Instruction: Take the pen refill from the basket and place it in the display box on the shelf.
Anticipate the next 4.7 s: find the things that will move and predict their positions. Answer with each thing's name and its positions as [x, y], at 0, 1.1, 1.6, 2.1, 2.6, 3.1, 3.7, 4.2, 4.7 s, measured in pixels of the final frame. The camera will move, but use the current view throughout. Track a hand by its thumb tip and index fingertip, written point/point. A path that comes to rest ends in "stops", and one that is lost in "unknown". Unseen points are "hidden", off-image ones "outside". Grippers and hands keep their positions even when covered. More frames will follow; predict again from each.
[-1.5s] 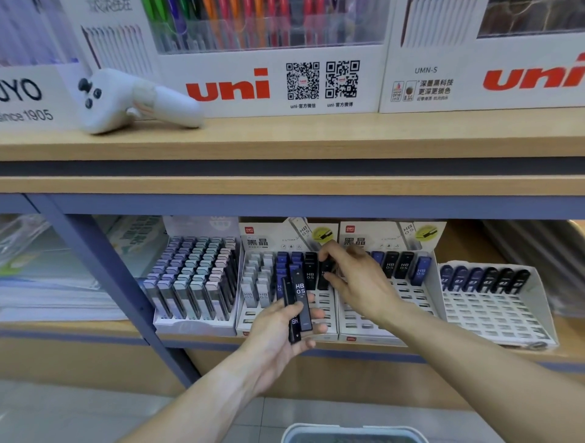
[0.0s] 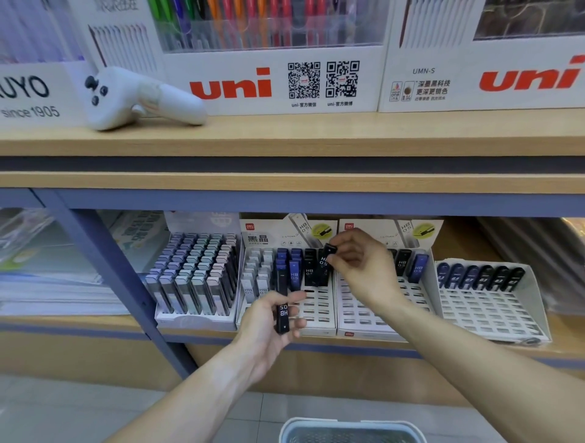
black HB refill case: [325, 260] hidden [309, 272] stops
black HB refill case: [282, 306] [300, 295] [328, 277] [324, 273] stops
left hand: [289, 302]/[306, 299] [302, 299]/[298, 286] [309, 299]/[306, 280] [315, 306]/[318, 274] [318, 305]/[317, 274] [331, 362]/[338, 347] outside outside outside
right hand: [331, 258]/[331, 246] [313, 281]/[307, 268] [332, 282]/[330, 250] [330, 276]/[325, 256] [331, 278]/[329, 264] [342, 369]/[344, 350] outside outside outside

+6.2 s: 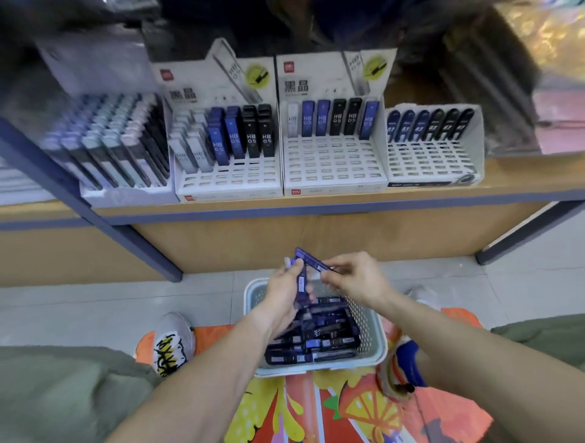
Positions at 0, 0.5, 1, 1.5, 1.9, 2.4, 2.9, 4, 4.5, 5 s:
blue HB refill case: [314, 261] [301, 138] [252, 104] [254, 128] [262, 127] [235, 134] [230, 137] [223, 118] hidden hidden
blue HB refill case: [301, 282] [244, 134] [207, 112] [213, 144] [221, 166] [198, 181] [196, 175] [219, 147] [221, 130] [216, 142]
pale gray translucent refill case: [288, 263] [228, 134] hidden hidden hidden hidden hidden [199, 162] [196, 178] [193, 194]
left hand: [301, 262]/[306, 270] [278, 119]/[264, 138] [237, 91]/[232, 104] [229, 117]/[245, 127] [226, 136]/[233, 143] [204, 148]/[223, 164] [200, 154]/[223, 164] [231, 157]/[229, 157] [213, 169]/[226, 172] [221, 172]/[227, 175]
right hand: [322, 274]/[318, 269] [300, 146]/[298, 130] [257, 106]/[255, 82] [253, 133]/[251, 85] [269, 110]/[269, 91] [243, 126]/[239, 114] [235, 130]/[228, 121] [222, 131]/[222, 116] [235, 117]/[243, 102] [227, 133]/[221, 121]

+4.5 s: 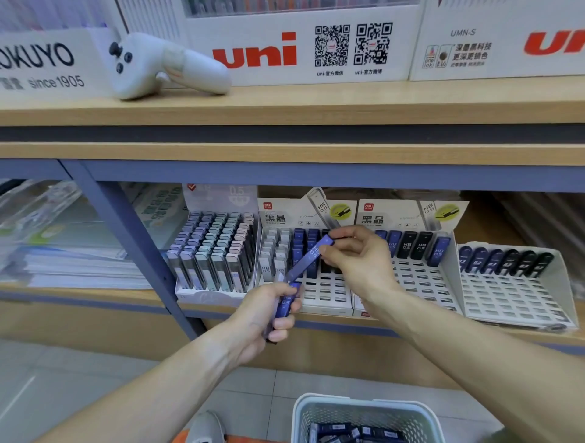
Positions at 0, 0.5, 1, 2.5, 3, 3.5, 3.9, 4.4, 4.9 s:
blue HB refill case: [309, 258] [303, 267] [297, 269] stops
blue HB refill case: [283, 310] [288, 312] [288, 305] [316, 265] [312, 263] hidden hidden hidden hidden
pale gray translucent refill case: [282, 299] [277, 313] [278, 314] [288, 302] [297, 293] [291, 275] [301, 290] [279, 279] [283, 293]
left hand: [296, 290]/[305, 292] [305, 297]/[307, 297] [299, 303]/[298, 305] [291, 294]/[298, 290] [301, 302]/[300, 288] [296, 280]/[297, 282] [302, 289]/[299, 285] [277, 277]/[276, 277] [285, 297]/[285, 273]
right hand: [321, 248]/[330, 236] [311, 259]/[309, 250] [303, 266]/[295, 255] [325, 256]/[322, 247] [320, 266]/[311, 255] [305, 284]/[300, 276] [301, 274]/[299, 254] [297, 294]/[301, 272] [286, 281]/[285, 267]

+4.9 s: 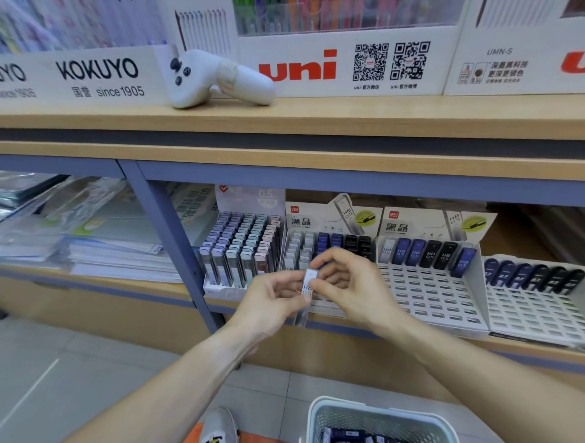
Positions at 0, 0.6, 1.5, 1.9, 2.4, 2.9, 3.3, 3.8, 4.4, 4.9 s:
pale gray translucent refill case: [306, 294] [294, 274] [288, 275] stops
black HB refill case: hidden hidden hidden hidden hidden hidden hidden outside outside [404, 440]
left hand: [310, 297]/[310, 274] [288, 305]/[287, 270] [351, 356]/[348, 349] outside/[363, 435] outside outside outside outside outside [392, 421]/[406, 442]
right hand: [312, 282]/[312, 268] [298, 268]/[298, 258] [370, 383]/[370, 367] outside outside outside outside outside outside [386, 429]/outside

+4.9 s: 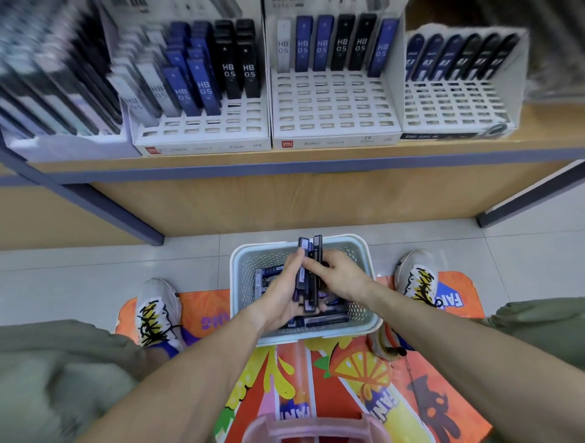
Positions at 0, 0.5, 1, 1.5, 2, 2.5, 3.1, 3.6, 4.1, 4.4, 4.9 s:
black HB refill case: [318, 260] [310, 198] [278, 55] [253, 47] [237, 54] [238, 43] [237, 52] [214, 60] stops
black HB refill case: hidden hidden [261, 100] [239, 81] [214, 87] [193, 88] [186, 89] [179, 88] [195, 85] [226, 92] [256, 62]
black HB refill case: hidden hidden hidden [222, 82] [205, 94] [185, 96] [178, 92] [171, 93] [185, 89] [213, 90] [212, 87]
blue HB refill case: hidden hidden hidden [198, 57] [185, 46] [158, 51] [147, 51] [138, 52] [156, 50] [191, 55] [186, 55]
blue and black refill case bunch: [303, 269] [289, 215] [231, 99] [212, 94] [170, 69] [144, 74] [133, 77] [125, 79] [141, 76] [176, 81] [171, 75]
left hand: [305, 248]/[322, 262] [287, 182]/[315, 197] [239, 38]/[262, 55] [221, 47]/[239, 55] [200, 54]/[204, 45] [177, 59]/[180, 51] [163, 62]/[167, 49] [157, 62]/[160, 51] [170, 60]/[171, 47] [205, 69]/[203, 48] [202, 69]/[192, 41]
right hand: [301, 256]/[313, 276] [291, 183]/[302, 216] [241, 1]/[262, 92] [239, 36]/[225, 66] [229, 38]/[239, 2] [235, 5]/outside [245, 38]/outside [220, 55]/[205, 25] [209, 32]/[205, 26] [226, 63]/[233, 45] [268, 46]/[271, 7]

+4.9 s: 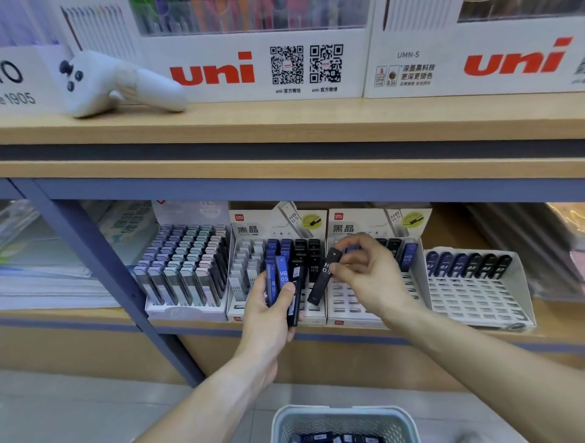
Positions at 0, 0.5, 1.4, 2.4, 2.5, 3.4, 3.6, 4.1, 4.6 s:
black HB refill case: [295, 292] [284, 296] [303, 301] [300, 278] [299, 278] hidden hidden hidden hidden
blue HB refill case: [282, 273] [272, 274] [292, 279] [275, 308] [276, 308] [290, 311] [286, 294] [280, 286] [281, 287]
blue and black refill case bunch: [271, 284] [261, 286] [278, 291] [262, 303] [263, 303] [271, 309] [253, 315] [237, 323] [241, 322]
left hand: [291, 282]/[287, 266] [281, 281]/[279, 270] [298, 290]/[302, 279] [276, 305]/[280, 294] [278, 307]/[281, 300] [291, 306]/[296, 302] [264, 300]/[275, 300] [243, 319]/[261, 315] [247, 316]/[258, 311]
right hand: [332, 267]/[336, 248] [316, 272]/[311, 259] [310, 284]/[311, 268] [305, 268]/[304, 258] [304, 268]/[303, 258] [295, 289]/[300, 273] [295, 278]/[301, 263] [287, 277]/[284, 269] [287, 278]/[282, 270]

